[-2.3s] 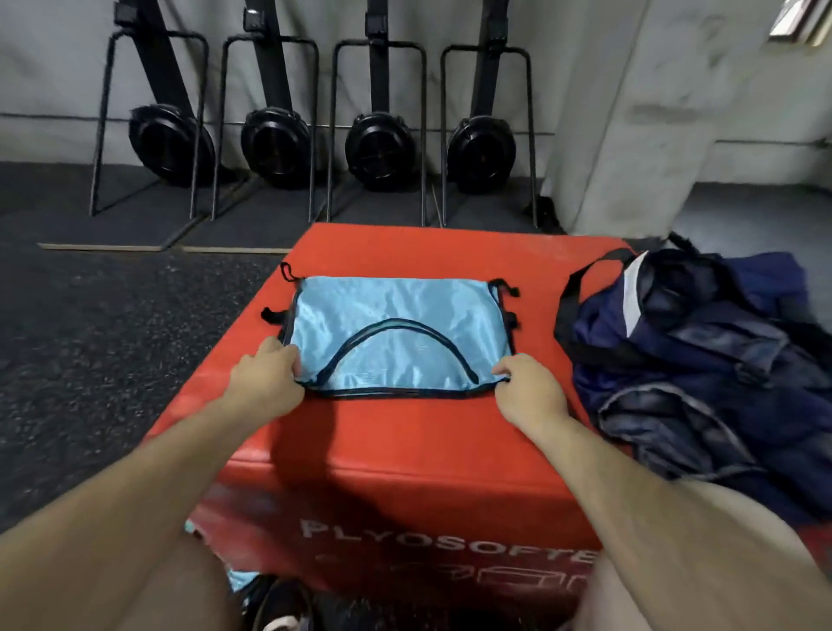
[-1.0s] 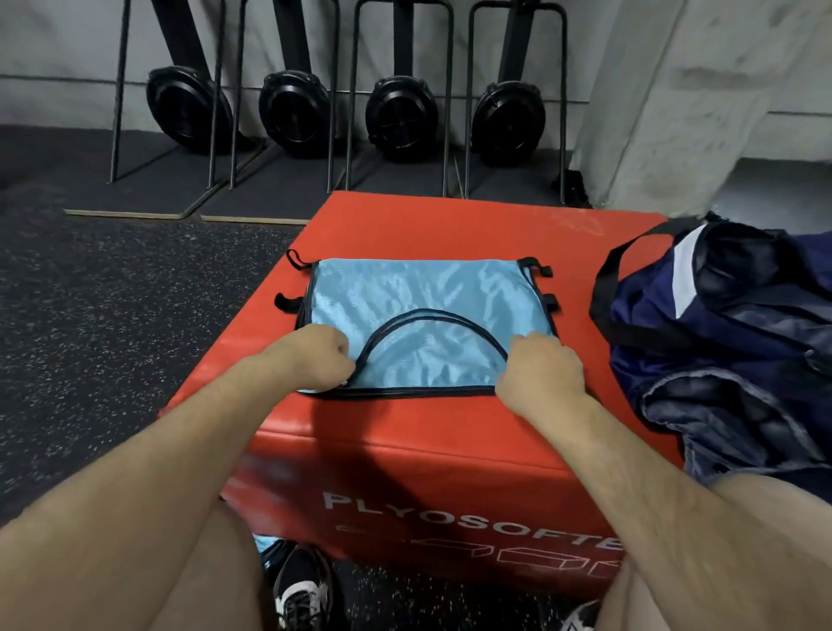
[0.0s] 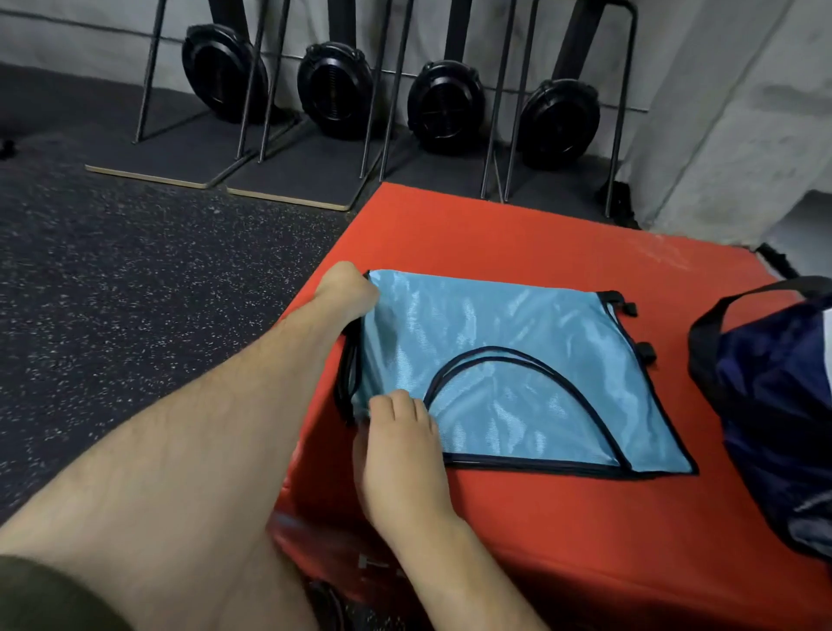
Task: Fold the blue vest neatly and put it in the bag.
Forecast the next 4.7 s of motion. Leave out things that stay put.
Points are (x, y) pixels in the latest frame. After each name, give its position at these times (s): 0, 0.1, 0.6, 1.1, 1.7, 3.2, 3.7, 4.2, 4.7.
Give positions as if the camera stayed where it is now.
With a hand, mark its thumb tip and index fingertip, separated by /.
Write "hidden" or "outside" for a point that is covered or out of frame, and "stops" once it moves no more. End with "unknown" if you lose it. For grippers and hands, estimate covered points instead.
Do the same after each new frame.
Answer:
light blue vest with black trim: (507, 373) (509, 372) (502, 376) (485, 382) (474, 387) (526, 407) (522, 411) (501, 408) (512, 410)
left hand: (359, 294)/(358, 299) (363, 290)/(362, 293) (361, 295)/(351, 279) (342, 298)/(352, 289) (430, 278)/(437, 258) (571, 368)/(573, 320) (577, 366)/(570, 324) (506, 331)/(498, 306) (516, 346)/(507, 308)
right hand: (382, 436)/(368, 426) (378, 435)/(369, 425) (366, 438)/(360, 386) (337, 421)/(324, 405) (454, 428)/(431, 401) (604, 451)/(585, 409) (586, 457)/(589, 414) (517, 338)/(519, 309) (533, 343)/(539, 310)

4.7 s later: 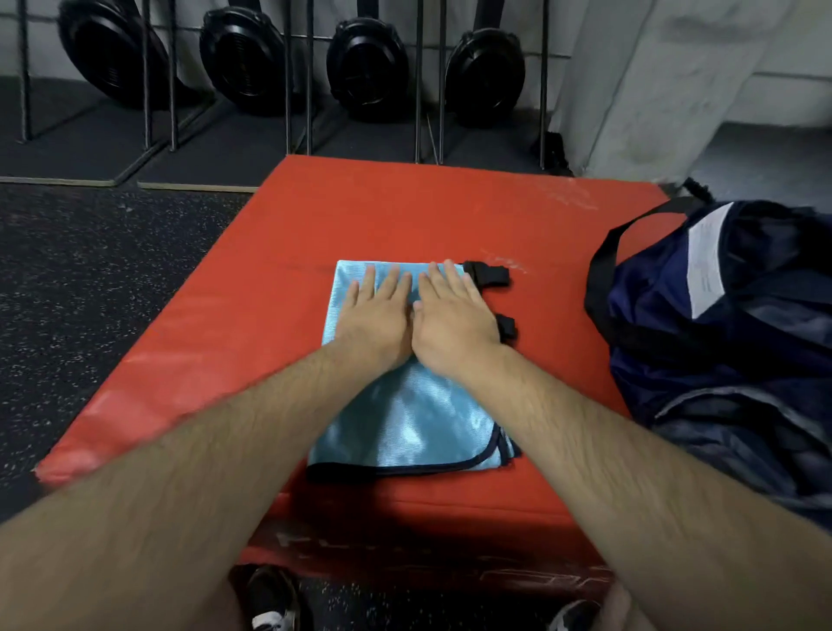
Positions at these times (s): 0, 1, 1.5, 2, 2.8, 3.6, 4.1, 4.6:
left hand: (408, 304)/(399, 268) (397, 379)/(366, 328) (433, 405)/(405, 348) (441, 461)/(428, 431) (354, 420)/(359, 405) (343, 316)/(312, 331) (412, 334)/(405, 311) (409, 349)/(403, 311)
right hand: (420, 299)/(427, 265) (454, 388)/(454, 342) (440, 417)/(440, 363) (445, 424)/(450, 420) (470, 419)/(477, 411) (461, 320)/(462, 292) (459, 313)/(458, 306) (452, 333)/(462, 303)

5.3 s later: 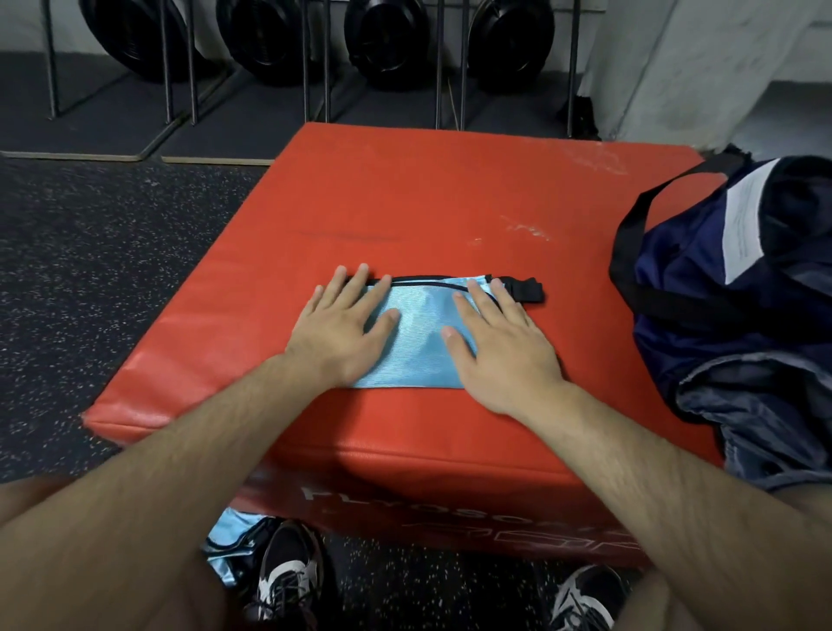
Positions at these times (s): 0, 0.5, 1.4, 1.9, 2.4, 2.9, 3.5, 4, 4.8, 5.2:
light blue vest with black trim: (420, 333) (422, 323) (455, 327) (456, 371) (471, 359) (458, 364) (457, 361) (443, 360) (476, 280) (609, 205)
left hand: (396, 311)/(389, 274) (340, 303)/(350, 288) (412, 390)/(419, 370) (410, 339)/(399, 337) (475, 347)/(467, 314) (450, 347)/(460, 305) (448, 343)/(445, 290) (423, 326)/(432, 292) (474, 290)/(435, 253) (531, 219)/(540, 183)
right hand: (448, 329)/(458, 291) (433, 378)/(420, 369) (511, 375)/(502, 353) (513, 344)/(522, 360) (499, 311)/(513, 329) (459, 339)/(465, 294) (461, 348)/(454, 298) (450, 347)/(446, 303) (483, 263)/(495, 248) (562, 246)/(565, 186)

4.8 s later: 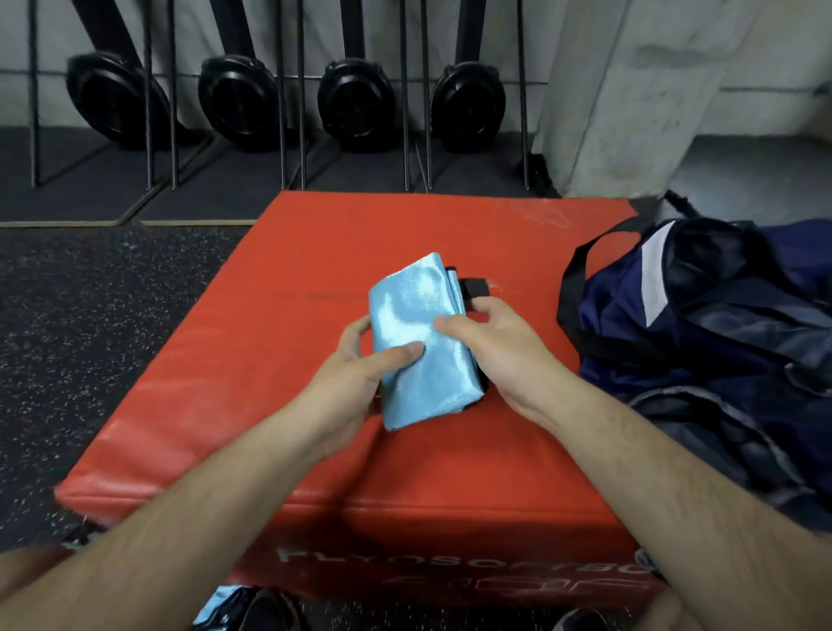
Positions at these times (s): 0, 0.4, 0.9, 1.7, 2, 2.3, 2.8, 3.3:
light blue vest with black trim: (422, 341) (505, 287) outside (795, 316) (746, 302) (712, 292) (764, 290) outside
navy duffel bag: (722, 358) (722, 358) (722, 358) (713, 383) (705, 369) (713, 364) (744, 378) outside
left hand: (426, 346)/(394, 314) (463, 289)/(468, 260) (706, 264)/(698, 222) (684, 264)/(700, 221) (674, 257)/(695, 219) (673, 265)/(698, 221) (692, 273)/(695, 245) (560, 267)/(554, 303)
right hand: (433, 323)/(443, 308) (487, 311)/(486, 263) (783, 284)/(801, 237) (753, 321)/(746, 316) unknown

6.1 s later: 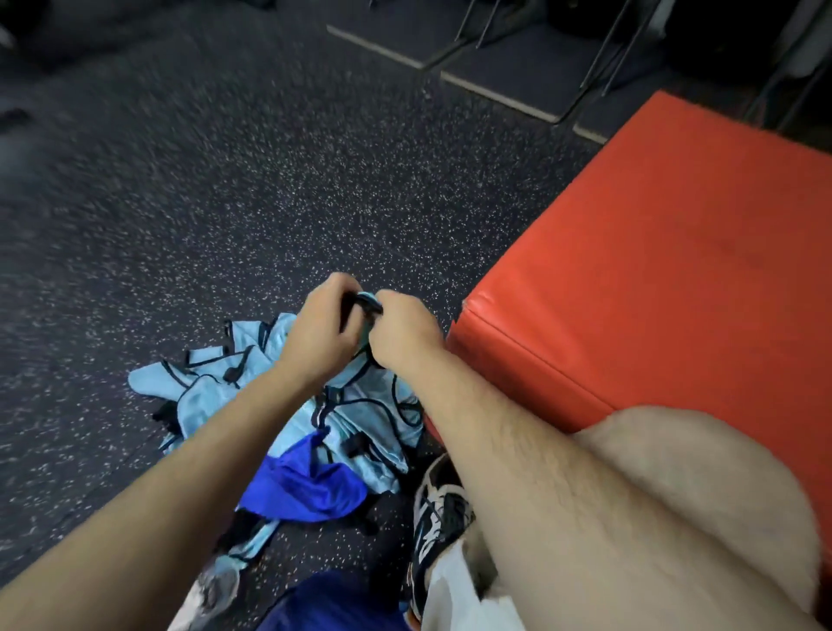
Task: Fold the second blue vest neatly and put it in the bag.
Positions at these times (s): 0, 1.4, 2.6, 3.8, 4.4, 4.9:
light blue vest with black trim: (364, 358) outside outside outside hidden hidden

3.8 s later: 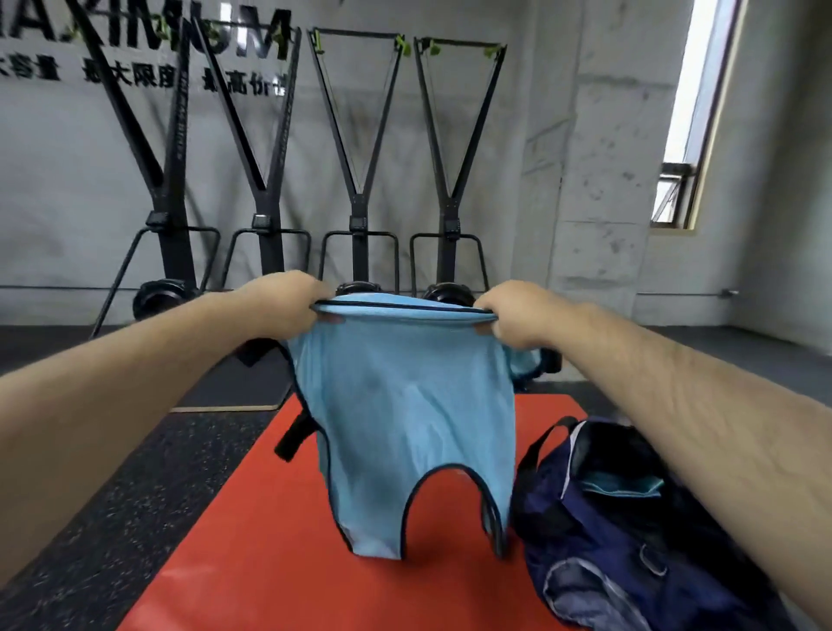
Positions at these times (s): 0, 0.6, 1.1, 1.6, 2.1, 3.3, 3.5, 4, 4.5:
light blue vest with black trim: (410, 403) (396, 407) (381, 423) (382, 401) (362, 452) (339, 521) (365, 513) (376, 452) (379, 396)
left hand: (333, 317)/(324, 317) (303, 328)/(306, 326) (295, 365)/(277, 334) (295, 359)/(301, 347) (277, 490)/(287, 472) (224, 508)/(247, 511) (253, 473)/(260, 468) (289, 416)/(297, 403) (298, 393)/(308, 380)
right hand: (480, 328)/(482, 332) (493, 333)/(487, 337) (455, 353)/(496, 347) (469, 355)/(466, 353) (450, 460)/(438, 450) (440, 500)/(425, 504) (435, 476)/(437, 476) (462, 403)/(471, 401) (466, 401)/(454, 391)

